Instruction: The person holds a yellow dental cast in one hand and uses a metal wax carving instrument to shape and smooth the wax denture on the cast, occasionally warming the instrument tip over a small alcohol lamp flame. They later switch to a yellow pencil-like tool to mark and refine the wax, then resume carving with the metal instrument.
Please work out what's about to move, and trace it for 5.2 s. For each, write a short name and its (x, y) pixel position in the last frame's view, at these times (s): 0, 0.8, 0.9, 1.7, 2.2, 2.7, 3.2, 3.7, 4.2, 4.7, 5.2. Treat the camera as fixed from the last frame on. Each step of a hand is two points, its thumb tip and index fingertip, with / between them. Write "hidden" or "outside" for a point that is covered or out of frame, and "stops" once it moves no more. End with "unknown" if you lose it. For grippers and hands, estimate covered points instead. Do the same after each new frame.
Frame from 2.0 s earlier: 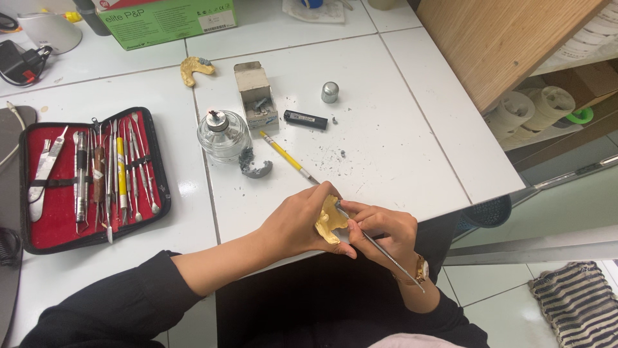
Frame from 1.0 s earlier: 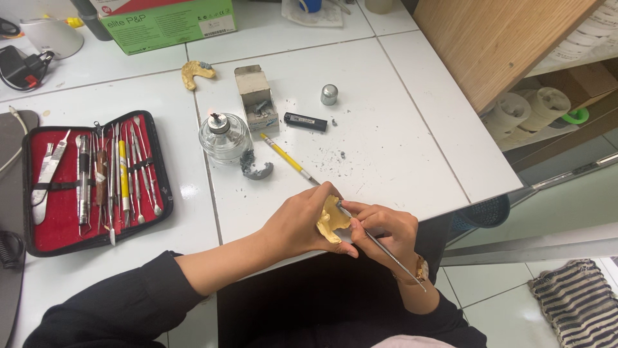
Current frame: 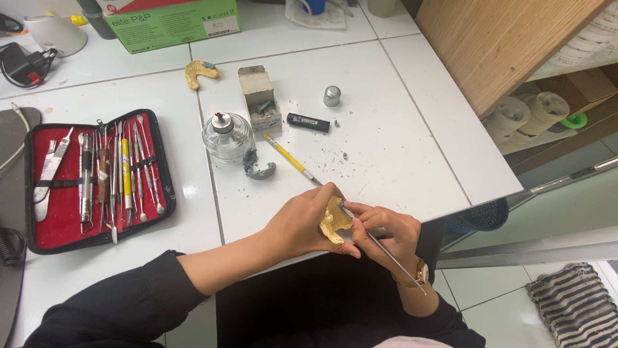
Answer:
yellow dental cast with palate and grey wax: (335, 220) (334, 220) (333, 220) (333, 219) (327, 220) (306, 219) (299, 224) stops
thin metal wax carver: (384, 250) (383, 249) (385, 250) (384, 248) (424, 221) (368, 145) (317, 124) (317, 150) stops
yellow pencil-like knife: (293, 160) (293, 160) (293, 160) (293, 160) (293, 160) (293, 160) (293, 160) (293, 160) (313, 142) (373, 200) (373, 235)
left hand: (356, 260)/(335, 204) (356, 258)/(336, 205) (356, 258)/(336, 204) (356, 258)/(335, 204) (343, 261)/(332, 205) (318, 256)/(319, 201) (303, 266)/(311, 204) (301, 256)/(313, 203) (291, 248)/(310, 199) (306, 256)/(307, 197) (306, 254)/(311, 183)
right hand: (352, 220)/(359, 226) (352, 220)/(359, 226) (352, 220)/(359, 227) (353, 218)/(358, 226) (383, 199)/(395, 197) (335, 146)/(340, 136) (316, 147)/(334, 149) (304, 168)/(324, 160) (328, 160)/(331, 152) (333, 214)/(347, 197) (329, 224)/(349, 219)

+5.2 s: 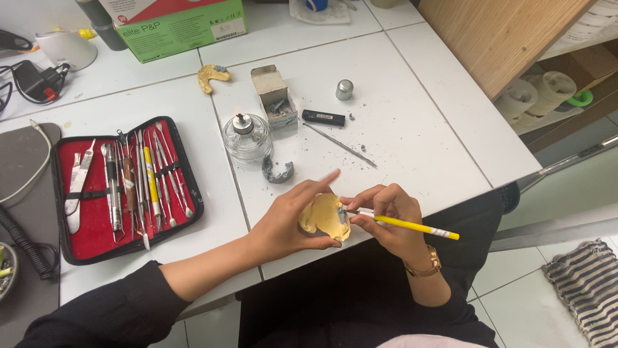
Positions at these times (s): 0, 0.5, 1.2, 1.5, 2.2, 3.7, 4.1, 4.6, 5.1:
yellow dental cast with palate and grey wax: (325, 217) (327, 202) (322, 217) stops
yellow pencil-like knife: (403, 223) (395, 242) (396, 239) (387, 247) (380, 252) stops
left hand: (336, 247)/(335, 177) (340, 232)/(328, 161) (338, 249)/(336, 192) (338, 249)/(337, 194) (335, 246)/(338, 196) stops
right hand: (355, 217)/(375, 210) (353, 217)/(372, 213) (346, 228)/(364, 221) (346, 229)/(358, 228) (339, 234)/(353, 233) stops

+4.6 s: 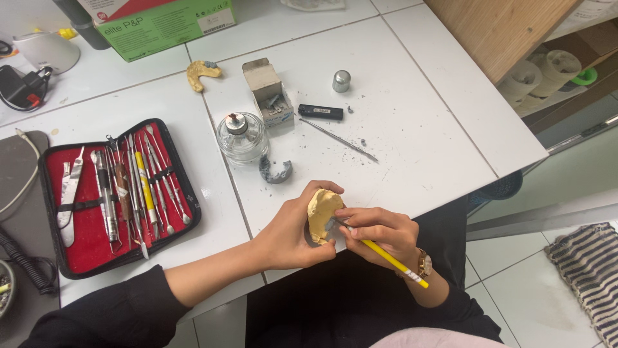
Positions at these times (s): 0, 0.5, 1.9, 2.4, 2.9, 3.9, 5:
yellow dental cast with palate and grey wax: (324, 215) (324, 217) (324, 221) (323, 221) (324, 220) (324, 221) (302, 217)
left hand: (332, 245)/(339, 192) (335, 246)/(339, 193) (338, 249)/(340, 197) (339, 249)/(340, 197) (338, 249)/(341, 196) (337, 245)/(339, 197) (318, 242)/(315, 189)
right hand: (342, 235)/(350, 233) (342, 233)/(354, 233) (341, 232)/(354, 234) (340, 235)/(351, 233) (339, 234)/(350, 232) (336, 234)/(349, 233) (328, 230)/(339, 234)

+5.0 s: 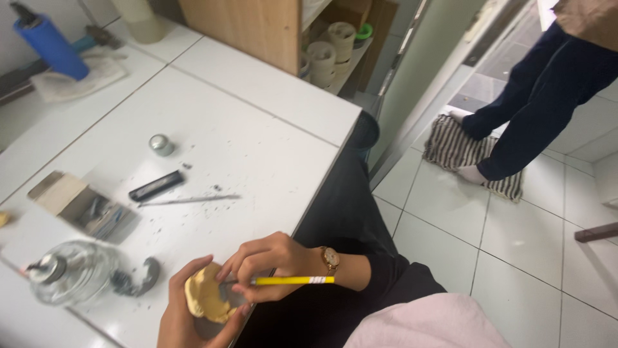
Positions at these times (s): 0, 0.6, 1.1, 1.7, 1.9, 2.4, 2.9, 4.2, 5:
yellow dental cast with palate and grey wax: (210, 294) (197, 280) (191, 285) (167, 281) (170, 280) (171, 281) (174, 283) (181, 282) (183, 281)
thin metal wax carver: (190, 200) (190, 200) (190, 200) (190, 200) (190, 200) (181, 184) (164, 122) (240, 228) (235, 229)
yellow pencil-like knife: (282, 280) (311, 237) (233, 125) (210, 140) stops
left hand: (244, 304)/(206, 256) (239, 292)/(195, 247) (232, 288)/(195, 253) (222, 288)/(163, 245) (222, 287)/(164, 248) (227, 287)/(164, 248) (189, 280)/(169, 251) (184, 283)/(172, 251) (181, 279)/(174, 251)
right hand: (239, 290)/(252, 285) (255, 261)/(270, 245) (243, 172)/(239, 140) (206, 156)/(223, 137) (215, 200)/(219, 178) (204, 177)/(202, 168) (176, 149)/(174, 137) (218, 258)/(209, 259) (219, 259)/(208, 261)

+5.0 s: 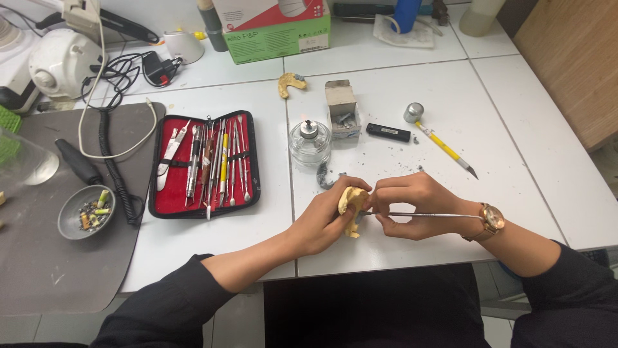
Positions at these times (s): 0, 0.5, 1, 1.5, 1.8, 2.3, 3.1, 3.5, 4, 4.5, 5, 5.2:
yellow dental cast with palate and grey wax: (353, 208) (353, 199) (358, 193) (359, 190) (353, 196) (347, 199) (347, 201) (347, 201) (349, 203) (349, 203) (347, 202) (344, 202)
thin metal wax carver: (421, 215) (407, 206) (406, 202) (408, 190) (419, 173) (430, 200) (421, 233) (422, 233) (423, 232) (421, 233) (441, 208) (436, 187)
left hand: (354, 206)/(365, 187) (357, 197)/(364, 182) (364, 194)/(369, 179) (356, 195)/(367, 174) (360, 201)/(365, 181) (350, 205)/(359, 180) (348, 202)/(358, 181) (348, 202)/(357, 181) (350, 203)/(359, 183) (350, 202)/(358, 183) (351, 202)/(361, 184) (354, 205)/(360, 187)
right hand: (380, 219)/(376, 213) (382, 208)/(387, 207) (391, 204)/(394, 201) (396, 194)/(405, 194) (405, 177)/(409, 172) (383, 208)/(389, 203) (373, 218)/(387, 218) (372, 219)/(387, 218) (372, 219)/(386, 219) (371, 221)/(385, 219) (383, 196)/(396, 194) (388, 181)/(399, 172)

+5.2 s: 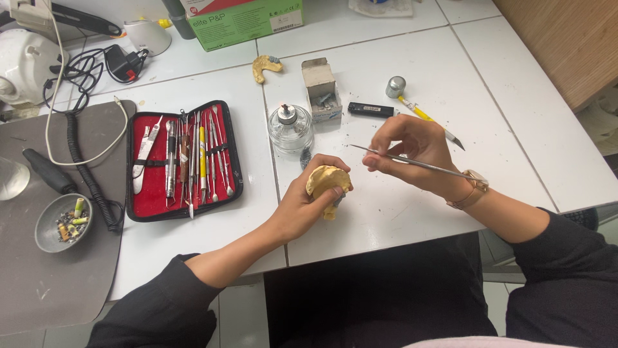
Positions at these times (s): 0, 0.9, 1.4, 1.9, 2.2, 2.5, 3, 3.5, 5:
thin metal wax carver: (417, 163) (402, 209) (400, 215) (402, 214) (401, 214) (399, 215) (398, 212) (397, 133) (333, 119)
left hand: (340, 190)/(345, 170) (334, 194)/(339, 166) (332, 196)/(340, 170) (329, 195)/(339, 170) (328, 194)/(337, 168) (328, 195)/(338, 168) (327, 194)/(337, 168) (337, 188)/(339, 169) (332, 187)/(337, 168)
right hand: (372, 161)/(382, 151) (358, 197)/(379, 200) (357, 199)/(380, 205) (361, 199)/(386, 205) (359, 197)/(385, 204) (357, 198)/(383, 205) (355, 199)/(376, 203) (355, 130)/(358, 119) (327, 122)/(327, 114)

